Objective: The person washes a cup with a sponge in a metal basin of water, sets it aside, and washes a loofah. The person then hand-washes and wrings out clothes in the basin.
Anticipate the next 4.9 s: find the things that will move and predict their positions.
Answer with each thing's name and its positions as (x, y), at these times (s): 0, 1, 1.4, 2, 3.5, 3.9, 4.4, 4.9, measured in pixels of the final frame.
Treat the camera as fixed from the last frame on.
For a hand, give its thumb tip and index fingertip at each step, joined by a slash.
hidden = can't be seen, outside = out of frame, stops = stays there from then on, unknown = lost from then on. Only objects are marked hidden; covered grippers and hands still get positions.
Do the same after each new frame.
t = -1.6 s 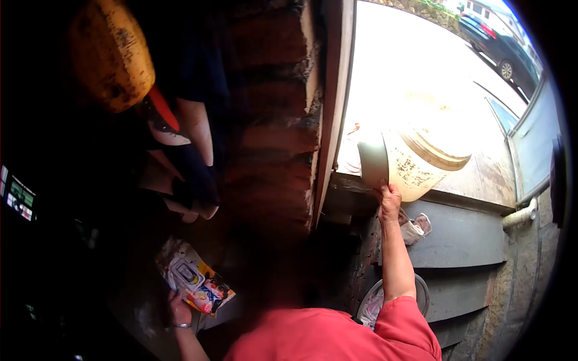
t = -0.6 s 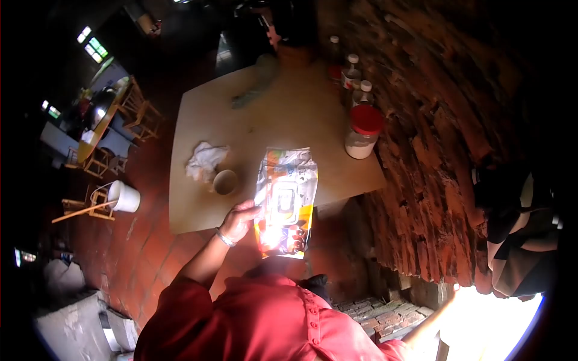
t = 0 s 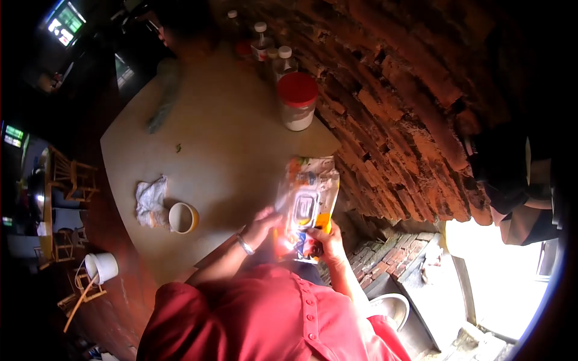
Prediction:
wet wipes packet: (306, 209) (336, 256) (340, 265) (375, 304) (378, 318) (386, 294) (385, 291) (389, 288)
left hand: (279, 217)/(278, 216) (354, 214)/(353, 220) (365, 233)/(366, 232) (370, 310)/(371, 303) (371, 317)/(371, 314) (384, 295)/(382, 289) (389, 291)/(384, 287) (390, 289)/(386, 289)
right hand: (313, 234)/(313, 224) (356, 270)/(357, 262) (352, 282)/(352, 274) (382, 309)/(377, 307) (379, 307)/(379, 307) (369, 304)/(376, 301) (388, 311)/(393, 309) (385, 298)/(393, 293)

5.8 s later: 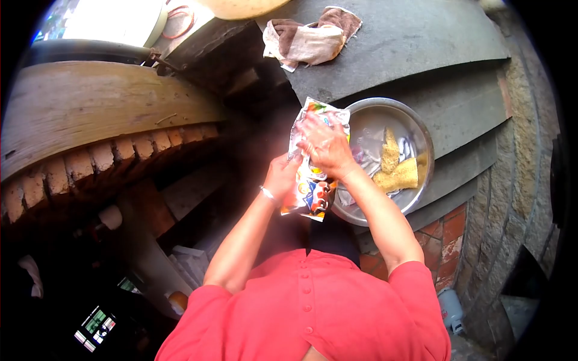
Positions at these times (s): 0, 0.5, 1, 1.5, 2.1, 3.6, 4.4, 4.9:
wet wipes packet: (313, 167) (316, 133) (396, 49) stops
long yellow loofah: (396, 176) (396, 176) (396, 176) (396, 176) (396, 176) (382, 151) hidden hidden
left hand: (301, 155)/(307, 159) (294, 131)/(302, 128) (336, 153)/(336, 143) (362, 175)/(363, 152) (357, 179)/(362, 158) (370, 145)/(364, 134) (358, 136)/(362, 139) (359, 137)/(352, 128)
right hand: (302, 143)/(303, 124) (328, 143)/(328, 131) (415, 78)/(412, 70) (390, 143)/(393, 135) (403, 149)/(413, 136) (390, 145)/(393, 142) (368, 143)/(371, 142) (372, 136)/(377, 129)

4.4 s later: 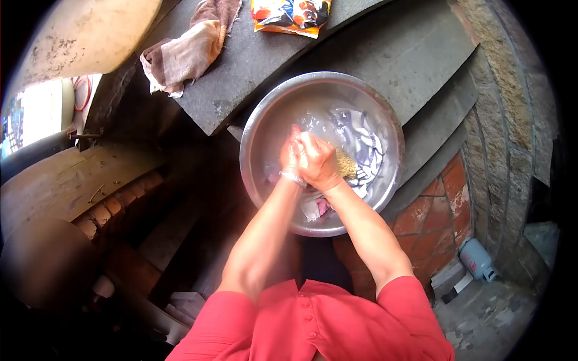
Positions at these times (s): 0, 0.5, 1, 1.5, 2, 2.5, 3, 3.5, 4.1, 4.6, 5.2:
long yellow loofah: hidden hidden hidden hidden (310, 156) (301, 152) (298, 136) (296, 140) (304, 149) (304, 158) (305, 143)
left hand: (295, 132)/(301, 133) (295, 132)/(285, 124) (298, 133)/(304, 131) (294, 139)/(286, 127) (302, 137)/(304, 133) (294, 141)/(296, 138) (289, 135)/(288, 130) (284, 140)/(272, 125) (294, 136)/(298, 130) (298, 137)/(302, 134) (294, 133)/(284, 122)
right hand: (301, 139)/(305, 137) (309, 126)/(312, 116) (298, 136)/(301, 136) (316, 127)/(319, 113) (314, 115)/(316, 108) (308, 112)/(312, 111) (316, 108)/(316, 105) (308, 121)/(319, 102) (313, 113)/(317, 111) (303, 119)/(306, 118) (306, 139)/(306, 122)

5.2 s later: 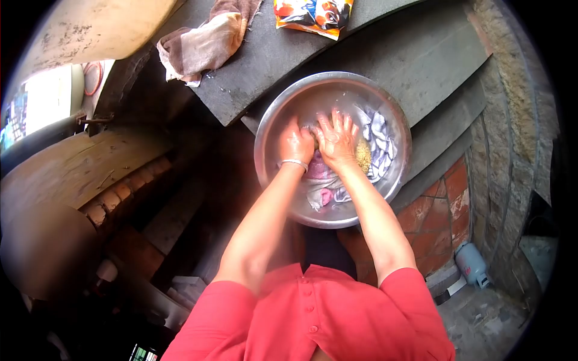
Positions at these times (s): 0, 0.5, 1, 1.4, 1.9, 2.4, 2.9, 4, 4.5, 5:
long yellow loofah: (320, 139) (322, 125) (334, 140) (326, 143) (327, 175) (323, 164) (321, 175) (232, 77) stops
small ragged loofah piece: (362, 155) (362, 155) (362, 155) (362, 155) (362, 155) (362, 155) (362, 155) (362, 155) (362, 155) (336, 136)
pink and grey cloth: (322, 180) (322, 180) (322, 180) (322, 180) (322, 180) (322, 180) (322, 180) (311, 174) (341, 186) (329, 163)
left hand: (307, 127)/(298, 116) (297, 133)/(293, 129) (305, 132)/(305, 126) (312, 142)/(322, 131) (324, 161)/(322, 148) (311, 134)/(315, 144) (292, 122)/(308, 144) (206, 93)/(188, 79) (322, 149)/(326, 146) (332, 163)/(322, 143)
right hand: (318, 134)/(319, 117) (328, 129)/(332, 119) (344, 144)/(350, 133) (324, 164)/(338, 126) (319, 186)/(326, 146) (319, 180)/(328, 152) (315, 178)/(318, 166) (318, 155)/(314, 148) (355, 181)/(350, 162) (338, 146)/(343, 133)

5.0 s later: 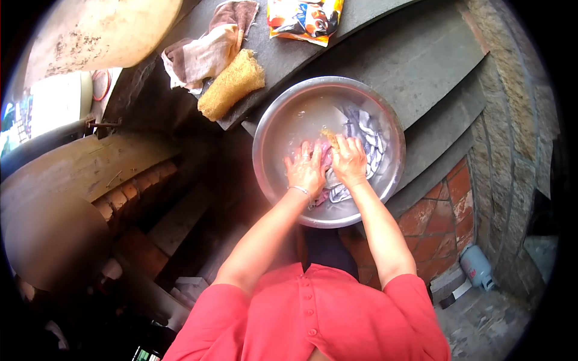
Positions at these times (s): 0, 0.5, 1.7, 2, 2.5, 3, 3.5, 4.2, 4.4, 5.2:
long yellow loofah: (231, 85) (231, 85) (247, 91) (272, 160) (240, 202) (204, 274) (195, 349) (185, 341) hidden hidden
small ragged loofah piece: (331, 138) (338, 152) (356, 179) (337, 164) (268, 202) (226, 284) hidden hidden hidden hidden
pink and grey cloth: (324, 164) (295, 181) stops
left hand: (327, 165)/(318, 145) (328, 145)/(329, 140) (238, 119)/(219, 98) (270, 180)/(273, 152) (242, 225)/(237, 202) (222, 289)/(203, 274) (199, 356)/outside (170, 311)/(169, 313) (170, 309)/(169, 309) (220, 233)/(211, 224)
right hand: (333, 148)/(337, 135) (345, 135)/(343, 131) (346, 178)/(343, 138) (333, 161)/(331, 142) (272, 200)/(269, 183) (210, 262)/(206, 253) (198, 292)/(204, 294) (248, 263)/(255, 265) (263, 254)/(269, 257) (341, 157)/(351, 134)

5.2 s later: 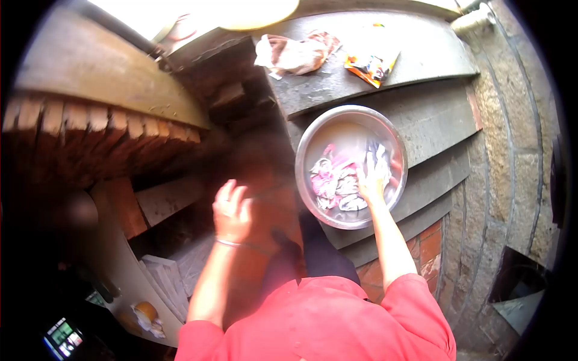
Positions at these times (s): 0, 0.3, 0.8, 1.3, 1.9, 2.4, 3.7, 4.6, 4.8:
pink and grey cloth: (331, 173) (349, 165) (357, 152) (375, 128) stops
blue and white striped cloth: (377, 162) (357, 189) (352, 194) (354, 181) (354, 175) (352, 176) (348, 171) (350, 180) (350, 180)
left hand: (245, 201)/(242, 188) (337, 187)/(340, 167) (344, 180)/(355, 166) (346, 185)/(342, 186) (351, 166)/(356, 164) (349, 168)/(352, 165) (345, 169)/(332, 161) (347, 178)/(352, 176) (338, 173)/(337, 174)
right hand: (359, 172)/(371, 157) (356, 171)/(361, 158) (358, 183)/(366, 172) (359, 177)/(365, 167) (371, 162)/(378, 157) (367, 163)/(368, 164) (365, 169)/(364, 170) (355, 174)/(356, 173) (371, 168)/(375, 165)

